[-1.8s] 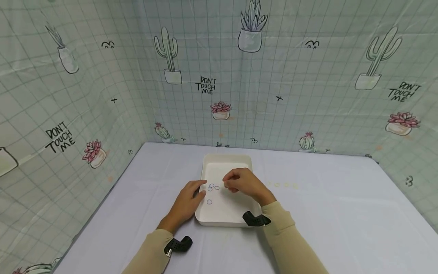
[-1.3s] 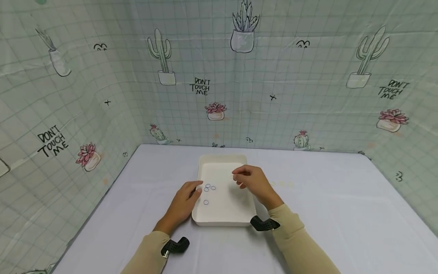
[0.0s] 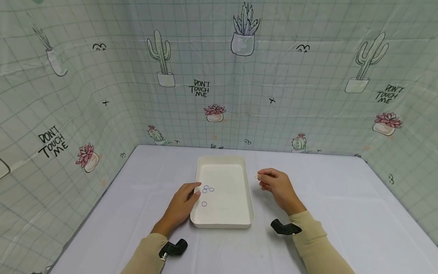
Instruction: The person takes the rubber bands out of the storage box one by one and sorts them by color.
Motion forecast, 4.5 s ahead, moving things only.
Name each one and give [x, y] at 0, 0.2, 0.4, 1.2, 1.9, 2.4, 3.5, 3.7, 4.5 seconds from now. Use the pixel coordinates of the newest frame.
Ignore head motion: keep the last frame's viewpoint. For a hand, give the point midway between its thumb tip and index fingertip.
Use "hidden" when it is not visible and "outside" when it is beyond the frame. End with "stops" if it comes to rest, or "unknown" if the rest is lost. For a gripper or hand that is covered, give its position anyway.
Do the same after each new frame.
yellow rubber band: [258, 177] [265, 176] [272, 176] [292, 177] [296, 183] [298, 185] stops
right hand: [259, 174] [265, 173] [272, 173] [293, 173] [297, 179] [298, 182] [299, 179] [300, 177] [281, 173]

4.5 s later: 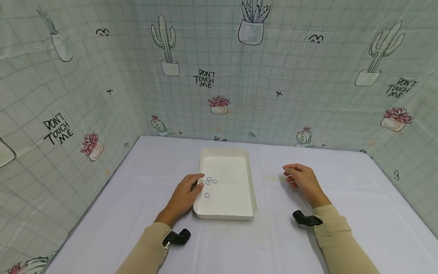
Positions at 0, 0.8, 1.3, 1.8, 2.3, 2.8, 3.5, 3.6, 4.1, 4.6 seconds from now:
blue rubber band: [214, 181] [214, 181] [214, 181] [214, 181] [215, 181] [217, 179] [227, 169] [228, 168] [239, 168] [259, 171]
right hand: [285, 167] [237, 165] [220, 172] [216, 179] [217, 180] [218, 177] [229, 167] [230, 167] [240, 165] [260, 168]

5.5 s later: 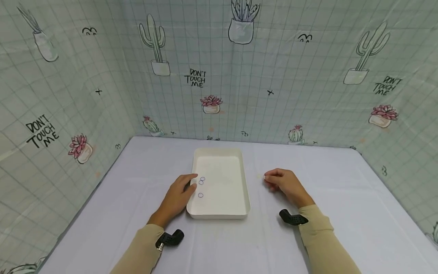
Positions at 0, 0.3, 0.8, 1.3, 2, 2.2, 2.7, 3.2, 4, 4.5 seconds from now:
right hand: [265, 177] [265, 178] [266, 179] [261, 181] [260, 182] [260, 183] [262, 180] [262, 176] [255, 172] [244, 165]

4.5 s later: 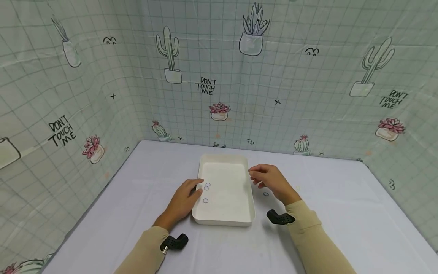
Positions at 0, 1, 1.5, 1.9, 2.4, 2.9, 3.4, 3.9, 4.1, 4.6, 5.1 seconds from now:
blue rubber band: [208, 184] [208, 184] [208, 184] [207, 184] [208, 184] [209, 183] [210, 183] [213, 176] [214, 173] [221, 171] [229, 173]
right hand: [250, 172] [215, 176] [211, 180] [211, 182] [211, 183] [212, 182] [213, 182] [214, 175] [215, 172] [222, 169] [231, 170]

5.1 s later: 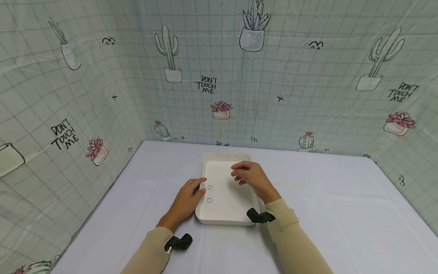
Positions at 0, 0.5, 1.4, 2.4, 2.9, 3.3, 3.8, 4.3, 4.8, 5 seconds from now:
blue rubber band: [232, 172] [243, 172] [269, 177] [282, 179] [283, 182] [285, 183] [279, 189] stops
right hand: [234, 169] [244, 169] [270, 174] [282, 176] [283, 177] [286, 180] [280, 187] stops

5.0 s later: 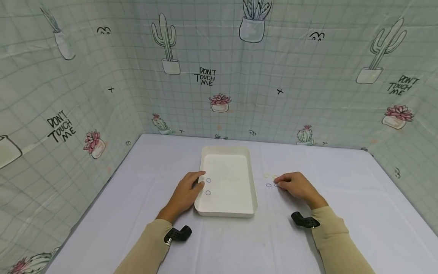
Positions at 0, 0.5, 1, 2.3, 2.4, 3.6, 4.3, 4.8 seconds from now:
right hand: [277, 182] [277, 183] [278, 179] [282, 173] [282, 173] [253, 161] [241, 161] [224, 167]

